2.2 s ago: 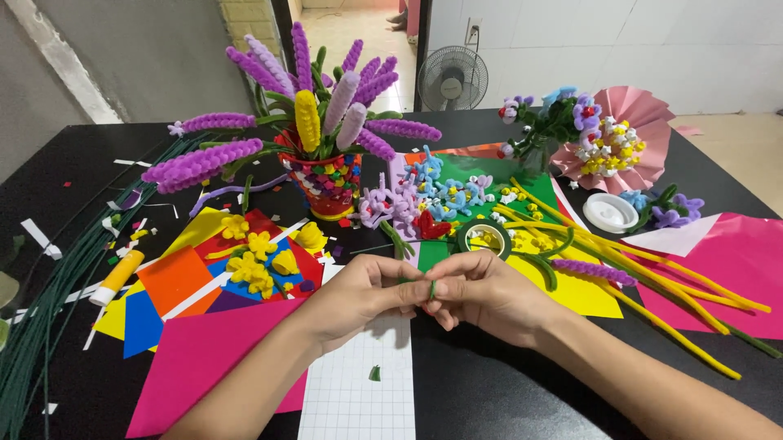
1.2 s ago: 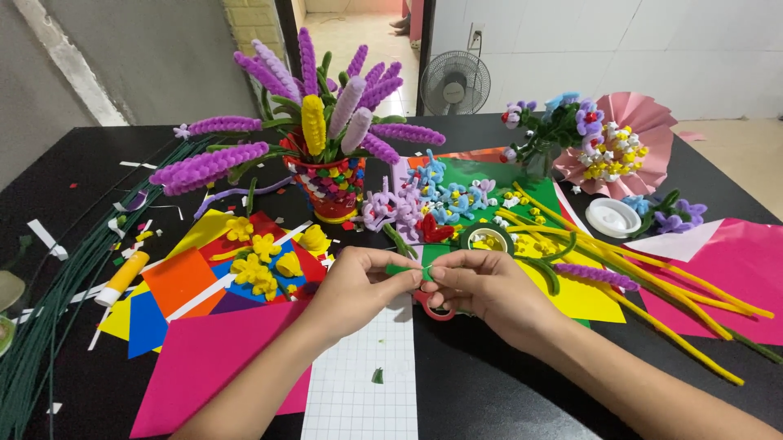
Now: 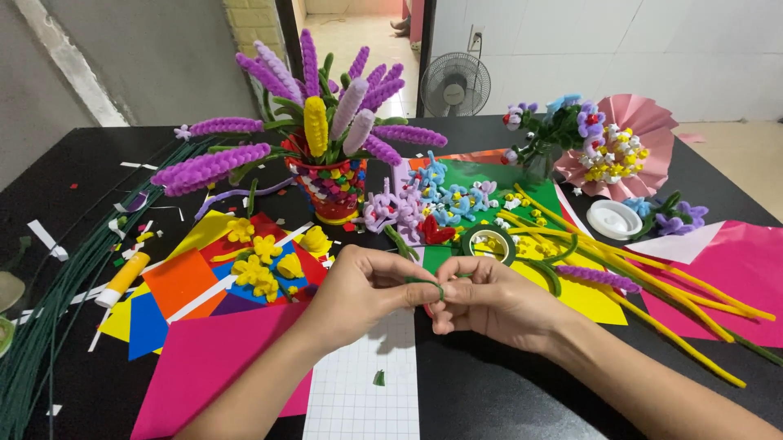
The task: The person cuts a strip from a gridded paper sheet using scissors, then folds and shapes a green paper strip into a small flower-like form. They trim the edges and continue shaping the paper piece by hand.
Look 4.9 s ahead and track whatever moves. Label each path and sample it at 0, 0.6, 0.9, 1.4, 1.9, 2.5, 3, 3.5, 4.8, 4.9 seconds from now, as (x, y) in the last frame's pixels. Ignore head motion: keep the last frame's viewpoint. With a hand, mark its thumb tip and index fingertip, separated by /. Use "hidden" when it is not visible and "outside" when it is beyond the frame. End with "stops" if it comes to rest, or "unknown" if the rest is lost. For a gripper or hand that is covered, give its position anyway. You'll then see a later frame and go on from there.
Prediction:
small green paper strip: (437, 286) (426, 276) (428, 281) (430, 297) (448, 358) (429, 283) (426, 279) (427, 288) (429, 272) (428, 271)
left hand: (449, 296)/(446, 278) (425, 280)/(431, 268) (424, 283)/(435, 277) (428, 302)/(434, 292) (441, 362)/(454, 342) (428, 290)/(426, 281) (419, 284)/(429, 278) (427, 290)/(434, 273) (422, 279)/(429, 260) (421, 279)/(428, 259)
right hand: (441, 289)/(436, 288) (429, 280)/(424, 272) (433, 285)/(429, 276) (435, 297)/(430, 287) (452, 348)/(442, 350) (435, 290)/(423, 276) (437, 284)/(431, 276) (430, 295)/(426, 284) (436, 284)/(432, 271) (434, 285)/(431, 270)

